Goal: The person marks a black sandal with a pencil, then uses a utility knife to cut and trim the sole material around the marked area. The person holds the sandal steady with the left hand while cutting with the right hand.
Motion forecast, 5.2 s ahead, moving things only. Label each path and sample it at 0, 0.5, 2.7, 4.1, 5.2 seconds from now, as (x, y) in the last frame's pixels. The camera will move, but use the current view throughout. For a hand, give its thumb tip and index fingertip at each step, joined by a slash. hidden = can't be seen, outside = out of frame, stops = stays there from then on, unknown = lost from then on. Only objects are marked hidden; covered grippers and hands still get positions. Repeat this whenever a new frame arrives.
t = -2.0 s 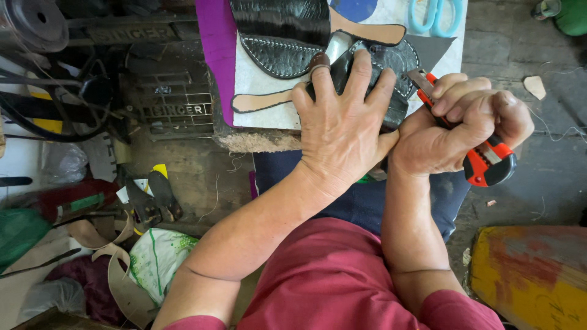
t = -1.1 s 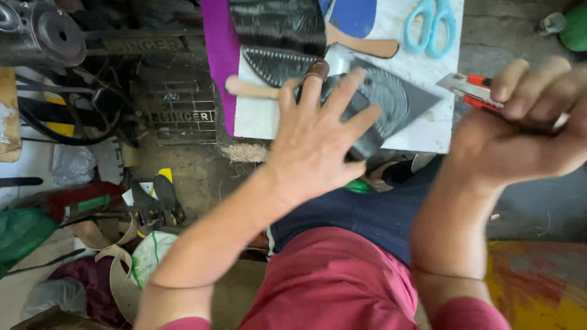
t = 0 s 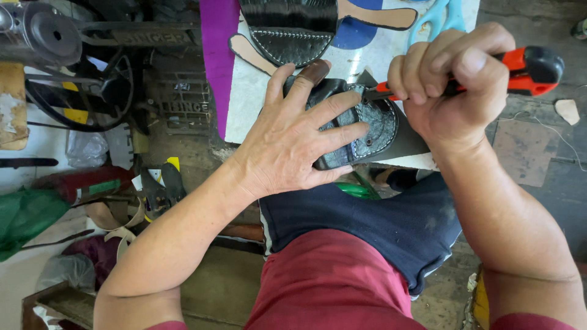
red and black utility knife: (468, 81) (474, 92) hidden (455, 146) (439, 127)
black stitched sandal with untrimmed sole: (341, 126) (348, 128) (345, 125) (346, 137) (343, 122)
left hand: (352, 171)/(365, 127) (354, 167)/(371, 125) (356, 164)/(367, 125) (354, 160)/(372, 145) (342, 172)/(367, 127)
right hand: (462, 53)/(453, 73) (469, 61)/(468, 85) unknown

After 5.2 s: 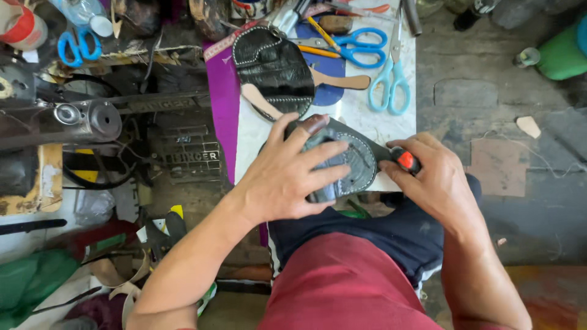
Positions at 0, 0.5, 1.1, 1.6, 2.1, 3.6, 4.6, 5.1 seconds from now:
red and black utility knife: (404, 159) (473, 114) (473, 99) (423, 119) (447, 103) (414, 112) (416, 120) (422, 126)
black stitched sandal with untrimmed sole: (330, 163) (334, 158) (339, 158) (335, 155) (330, 150) (331, 151) stops
left hand: (335, 202)/(348, 167) (345, 196)/(352, 164) (345, 192)/(351, 164) (342, 184)/(350, 162) (350, 185)/(348, 157) (343, 182)/(345, 154) stops
right hand: (386, 165)/(389, 146) (491, 92)/(480, 89) (478, 77)/(475, 86) (384, 146)/(374, 119) (451, 81)/(449, 97) (400, 103)/(408, 114) (406, 104)/(413, 117) (411, 106)/(417, 120)

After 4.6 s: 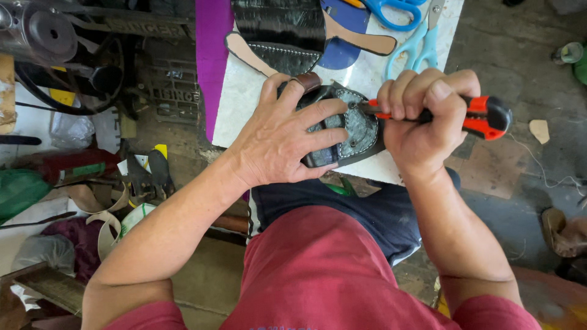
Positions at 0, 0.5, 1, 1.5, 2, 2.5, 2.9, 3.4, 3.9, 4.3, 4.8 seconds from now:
red and black utility knife: (437, 113) (443, 122) (443, 129) (439, 137) (446, 106) (449, 116) (441, 143) (450, 119) (442, 158) outside (529, 139)
black stitched sandal with untrimmed sole: (330, 126) (332, 130) (333, 130) (330, 129) (332, 130) (331, 130) (331, 132) (332, 133) (333, 135) (334, 138) (333, 186)
left hand: (333, 165)/(342, 136) (336, 165)/(344, 136) (338, 164)/(345, 135) (339, 162)/(344, 136) (334, 164)/(343, 138) (339, 161)/(343, 139) (341, 165)/(345, 138) (341, 167)/(345, 141) (341, 168)/(344, 143) (333, 193)/(355, 145) (429, 141)/(414, 129)
right hand: (431, 90)/(435, 109) (437, 94)/(438, 114) (439, 99)/(439, 119) (438, 105)/(436, 124) (437, 70)/(441, 95) (440, 77)/(443, 100) (443, 105)/(435, 128) (440, 76)/(444, 101) (461, 127)/(444, 147) outside outside/(566, 119)

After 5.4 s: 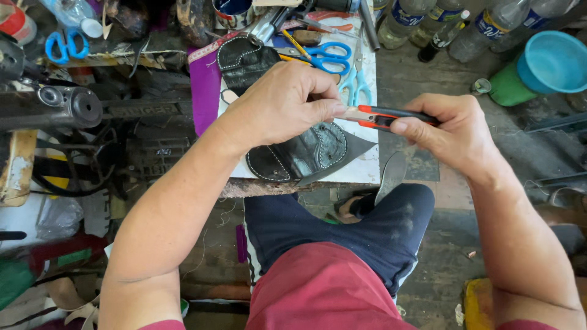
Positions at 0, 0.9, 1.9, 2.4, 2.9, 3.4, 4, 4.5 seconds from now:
red and black utility knife: (396, 118) (423, 112) (403, 119) (398, 123) (394, 113) (395, 117) (391, 150) (398, 136)
black stitched sandal with untrimmed sole: (301, 153) (308, 141) stops
left hand: (345, 107)/(330, 118) (318, 199)/(325, 145) (322, 184)/(323, 147) (323, 178)/(324, 144) (325, 176)/(326, 144) (326, 175)/(326, 143) (328, 173)/(326, 145) (323, 176)/(325, 144)
right hand: (395, 124)/(397, 125) (455, 85)/(432, 90) (422, 97)/(408, 116) (407, 101)/(401, 120) (395, 83)/(390, 110) (390, 85)/(394, 103) (402, 129)/(398, 142) (411, 119)/(403, 130)

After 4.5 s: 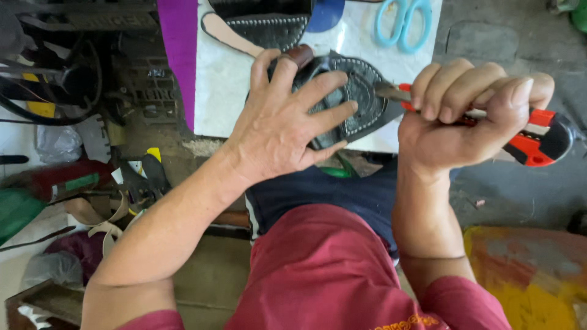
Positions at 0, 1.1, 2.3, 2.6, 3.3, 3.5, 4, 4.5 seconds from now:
red and black utility knife: (477, 116) (494, 65) (459, 79) (462, 85) (471, 84) (471, 85) (474, 98) (471, 110)
left hand: (342, 145)/(351, 105) (349, 139)/(355, 96) (351, 139)/(359, 96) (353, 138)/(361, 95) stops
right hand: (515, 92)/(489, 107) (563, 32)/(512, 63) (469, 66)/(460, 82) (468, 78)/(462, 93) (479, 85)/(472, 94) (482, 82)/(472, 96) (486, 91)/(477, 104) (484, 102)/(482, 116)

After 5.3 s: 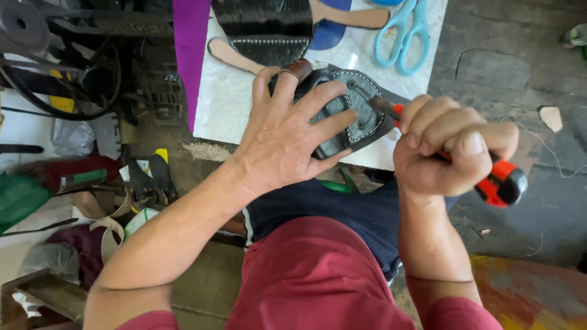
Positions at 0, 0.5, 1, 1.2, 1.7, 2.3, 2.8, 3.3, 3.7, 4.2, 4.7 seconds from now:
red and black utility knife: (451, 148) (449, 145) (429, 165) (420, 171) (394, 188) (379, 194) (375, 196) (392, 196) (461, 162) (448, 110) (434, 110)
black stitched sandal with untrimmed sole: (334, 110) (335, 111) (329, 114) (329, 115) (328, 121) (323, 123) (317, 126) (317, 125) (325, 120) (320, 118) (322, 115)
left hand: (355, 150)/(356, 114) (360, 146)/(353, 110) (360, 148)/(353, 112) (362, 149)/(353, 113) (363, 150)/(347, 119) (357, 153)/(338, 122) (331, 128)/(334, 122) (332, 127)/(336, 121) (353, 165)/(342, 110) (328, 157)/(338, 119) (328, 157)/(338, 119)
right hand: (470, 129)/(465, 145) (464, 120)/(459, 137) (447, 142)/(436, 156) (438, 153)/(428, 161) (410, 172)/(406, 182) (401, 179)/(392, 194) (399, 185)/(390, 198) (420, 184)/(391, 190) (533, 203)/(476, 194) (470, 81)/(462, 102) (443, 84)/(442, 100)

